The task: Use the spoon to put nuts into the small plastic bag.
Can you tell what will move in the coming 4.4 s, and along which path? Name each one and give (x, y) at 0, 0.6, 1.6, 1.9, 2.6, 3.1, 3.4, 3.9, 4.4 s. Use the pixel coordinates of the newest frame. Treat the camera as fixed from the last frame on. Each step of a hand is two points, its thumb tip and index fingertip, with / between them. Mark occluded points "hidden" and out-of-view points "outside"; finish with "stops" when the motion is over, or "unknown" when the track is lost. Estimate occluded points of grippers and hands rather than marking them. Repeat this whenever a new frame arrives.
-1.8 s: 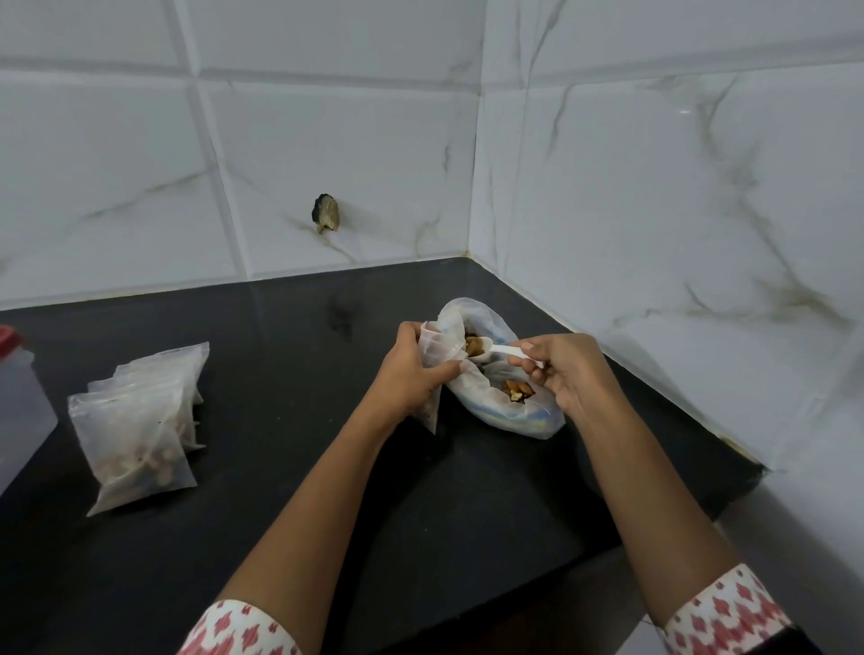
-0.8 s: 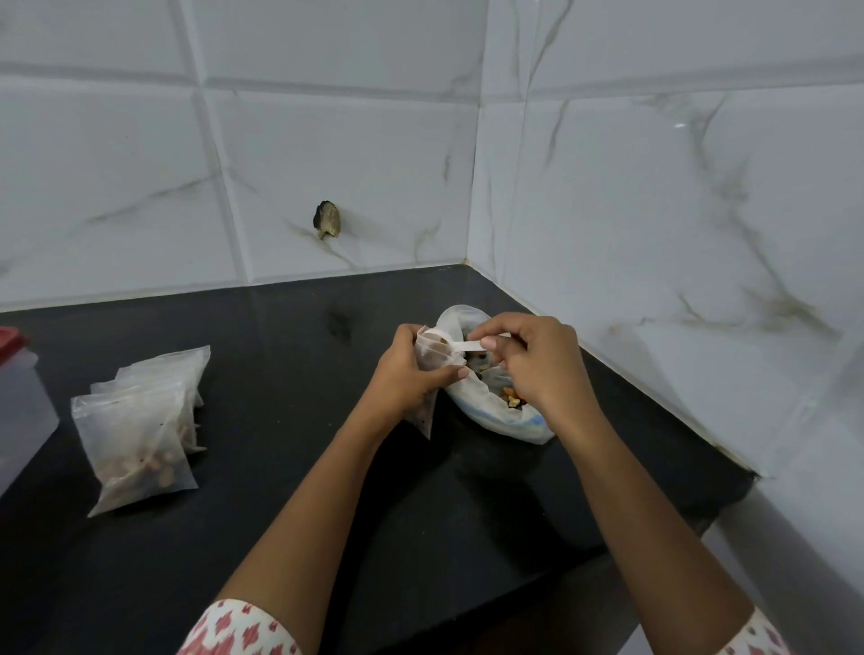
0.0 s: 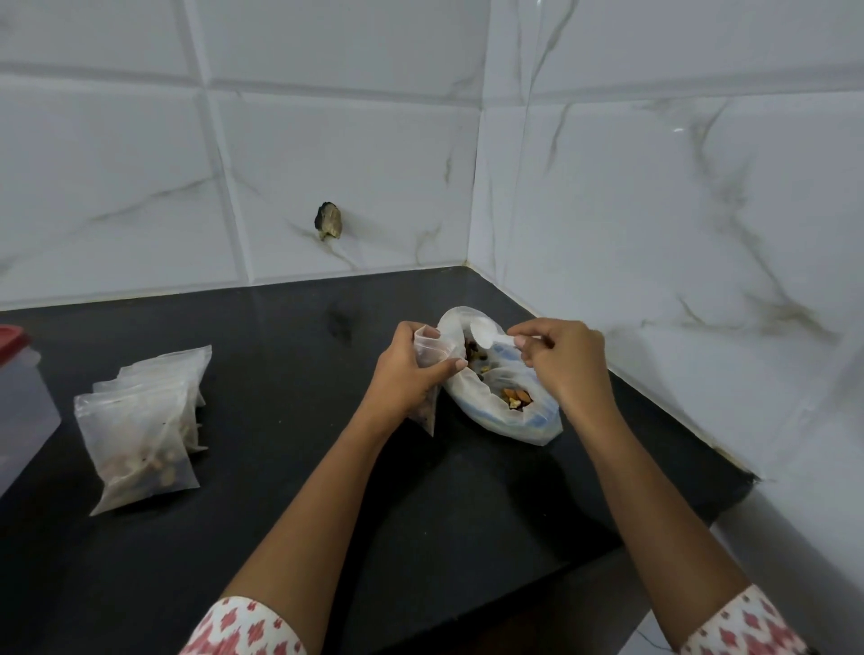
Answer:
white plastic spoon: (495, 336) hidden (488, 366) stops
small clear plastic bag: (428, 381) (397, 367) (374, 353) (376, 356) (376, 359) (374, 360) (371, 359) (367, 358) (358, 365)
left hand: (464, 353)/(437, 329) (425, 339)/(390, 312) (360, 320)/(364, 322) (369, 322)/(371, 322) (361, 326)/(367, 332) (360, 325)/(363, 329) (351, 326)/(350, 332) (335, 324)/(340, 335) (323, 331)/(329, 338)
right hand: (524, 333)/(509, 327) (395, 334)/(395, 326) (391, 320)/(406, 296) (398, 326)/(415, 296) (390, 322)/(403, 296) (382, 322)/(389, 296) (377, 321)/(386, 299) (377, 325)/(380, 301) (370, 331)/(380, 309)

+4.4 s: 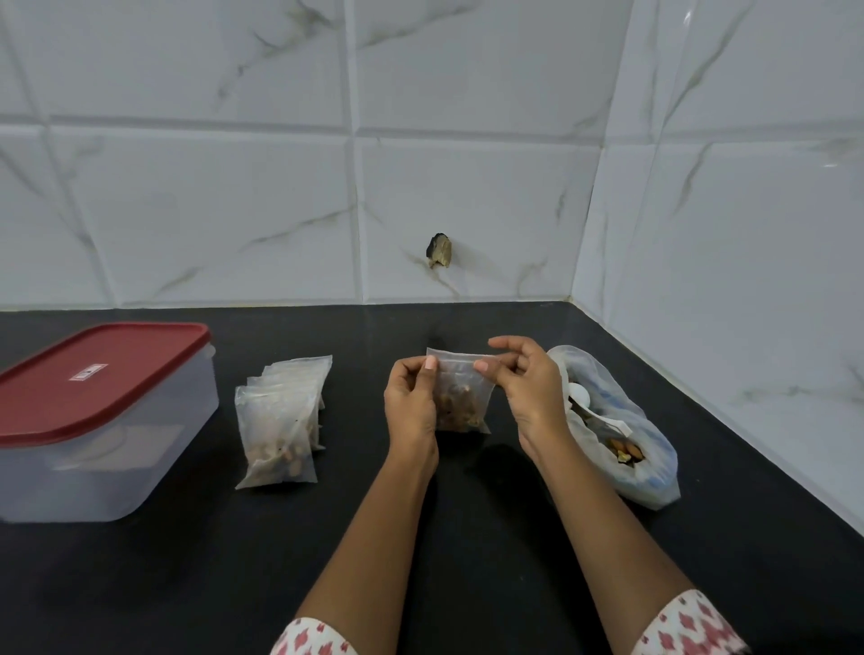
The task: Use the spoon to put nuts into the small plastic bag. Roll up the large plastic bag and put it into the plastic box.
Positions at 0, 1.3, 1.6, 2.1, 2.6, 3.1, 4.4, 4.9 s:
white plastic spoon: (594, 412) (594, 412) (594, 412) (594, 412) (594, 412) (594, 402) (673, 406) (681, 415)
small clear plastic bag: (459, 392) (292, 447) (304, 448) (276, 464) stops
large plastic bag with blue zip: (617, 428) (617, 428) (617, 428) (617, 428) (617, 428) (601, 423) (578, 412) (598, 424)
left hand: (433, 356)/(439, 363) (232, 408)/(237, 410) (252, 398)/(263, 380) (329, 376)/(295, 331) (578, 389)/(573, 373) (593, 413)/(584, 409) (681, 425)/(675, 424) (569, 385)/(541, 339)
right hand: (477, 361)/(488, 340) (308, 403)/(304, 412) (307, 398)/(300, 411) (400, 368)/(396, 348) (623, 367)/(599, 348) (612, 411)/(592, 399) (699, 434)/(675, 413) (655, 415)/(652, 404)

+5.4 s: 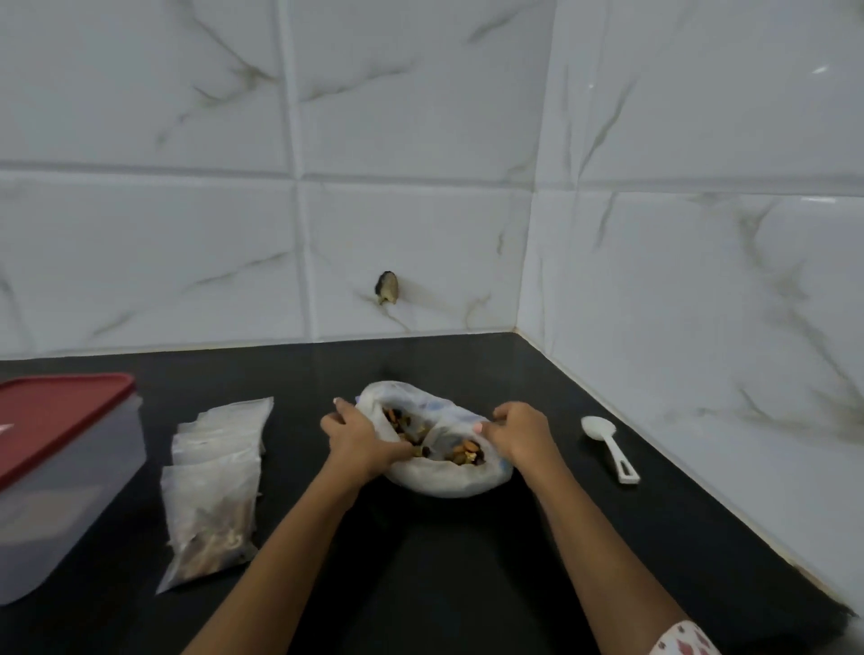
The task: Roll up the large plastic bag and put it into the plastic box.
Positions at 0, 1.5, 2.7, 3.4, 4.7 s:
large plastic bag with blue zip: (435, 440) (410, 429) (417, 426) (426, 427) (436, 400)
left hand: (413, 440)/(337, 395) (340, 398)/(329, 409) (331, 372)/(340, 373) (494, 393)/(470, 313) (469, 269)/(482, 258)
right hand: (477, 421)/(489, 411) (473, 409)/(462, 409) (479, 402)/(488, 403) (498, 372)/(503, 354) (505, 449)/(498, 439)

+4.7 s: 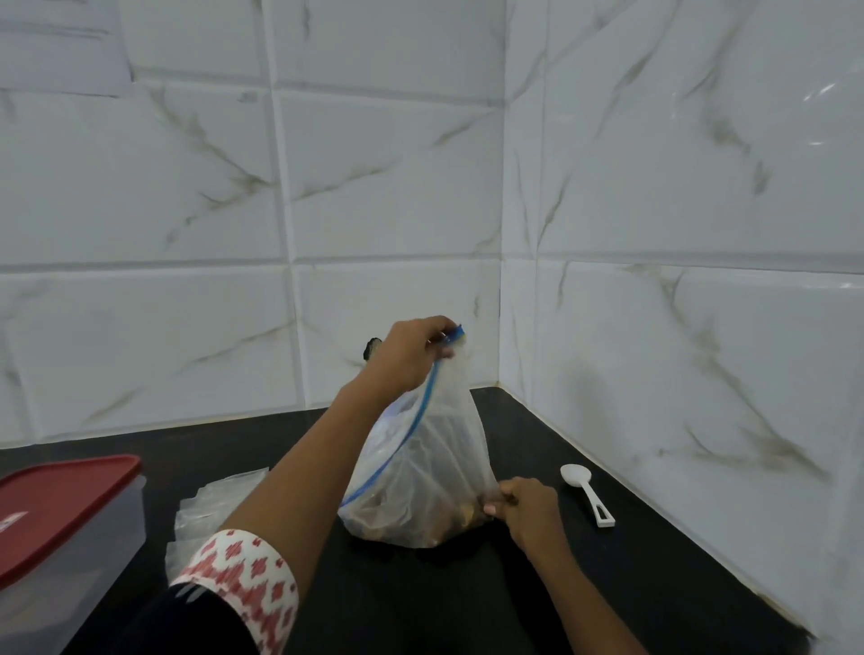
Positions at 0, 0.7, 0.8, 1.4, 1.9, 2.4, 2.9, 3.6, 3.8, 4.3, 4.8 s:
large plastic bag with blue zip: (423, 459) (420, 459) (419, 458) (419, 463) (414, 448) (406, 445) (394, 385) (391, 365) (398, 439) (407, 487) (411, 480)
left hand: (443, 339)/(453, 328) (436, 343)/(429, 337) (430, 350)/(415, 346) (348, 450)/(310, 405) (370, 506)/(341, 469) (316, 328)/(315, 340) (267, 277)/(276, 282) (295, 321)/(299, 323) (309, 426)/(300, 420) (407, 519)/(404, 516) (405, 511)/(406, 499)
right hand: (490, 502)/(483, 493) (429, 385)/(449, 320) (434, 370)/(448, 321) (360, 466)/(334, 406) (332, 356)/(342, 358) (403, 375)/(394, 332) (472, 274)/(462, 274) (479, 321)/(469, 309) (498, 423)/(482, 410) (495, 513)/(481, 499) (422, 543)/(423, 515)

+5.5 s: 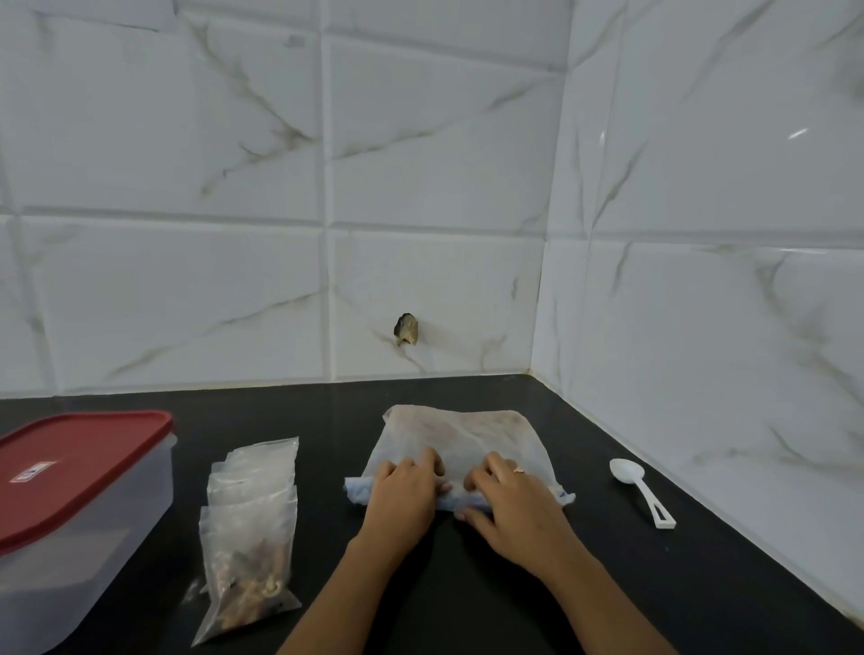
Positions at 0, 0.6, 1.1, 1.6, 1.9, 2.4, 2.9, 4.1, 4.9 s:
large plastic bag with blue zip: (459, 455) (462, 455) (462, 457) (463, 460) (463, 463) (461, 464) (459, 466) (463, 476) (485, 482)
left hand: (448, 469)/(447, 461) (449, 467)/(449, 466) (461, 501)/(445, 478) (452, 471)/(444, 462) (450, 478)/(446, 469) (456, 483)/(444, 465) (442, 468)/(444, 468) (440, 465)/(441, 461) (429, 461)/(432, 461)
right hand: (458, 495)/(464, 481) (476, 478)/(467, 473) (481, 480)/(461, 480) (476, 476)/(465, 471) (477, 475)/(471, 476) (483, 479)/(473, 480) (480, 479)/(469, 481) (486, 470)/(483, 468) (453, 494)/(458, 466)

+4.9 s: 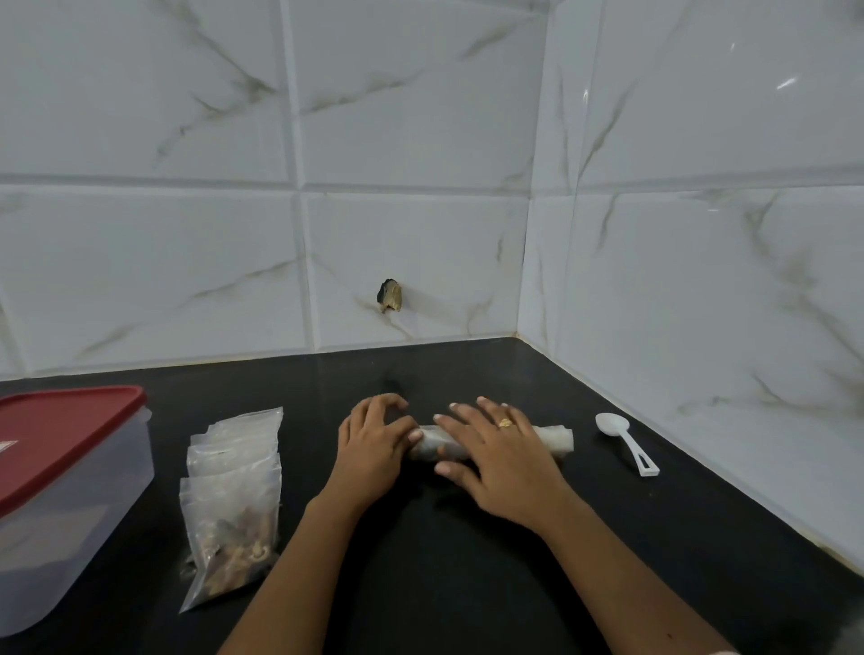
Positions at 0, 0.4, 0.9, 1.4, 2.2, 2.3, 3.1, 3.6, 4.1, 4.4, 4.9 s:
large plastic bag with blue zip: (473, 442) (491, 450) (547, 453) (573, 453) (584, 448) stops
red plastic box lid: (46, 436) (46, 436) (46, 436) (46, 436) (46, 436) (46, 436) outside outside outside outside outside
left hand: (416, 424)/(419, 424) (416, 412)/(411, 422) (503, 422)/(494, 412) (557, 438)/(539, 412) (231, 370)/(226, 343) (126, 365)/(137, 338) (44, 395)/(45, 402) (56, 390)/(67, 395) (22, 347)/(47, 352) outside/(19, 329) outside
right hand: (440, 454)/(445, 428) (431, 464)/(439, 428) (525, 400)/(527, 429) (571, 420)/(568, 431) (301, 359)/(299, 373) (240, 370)/(239, 382) (156, 384)/(182, 385) (172, 380)/(183, 389) (167, 349)/(182, 359) (162, 322)/(158, 367) (152, 294)/(132, 355)

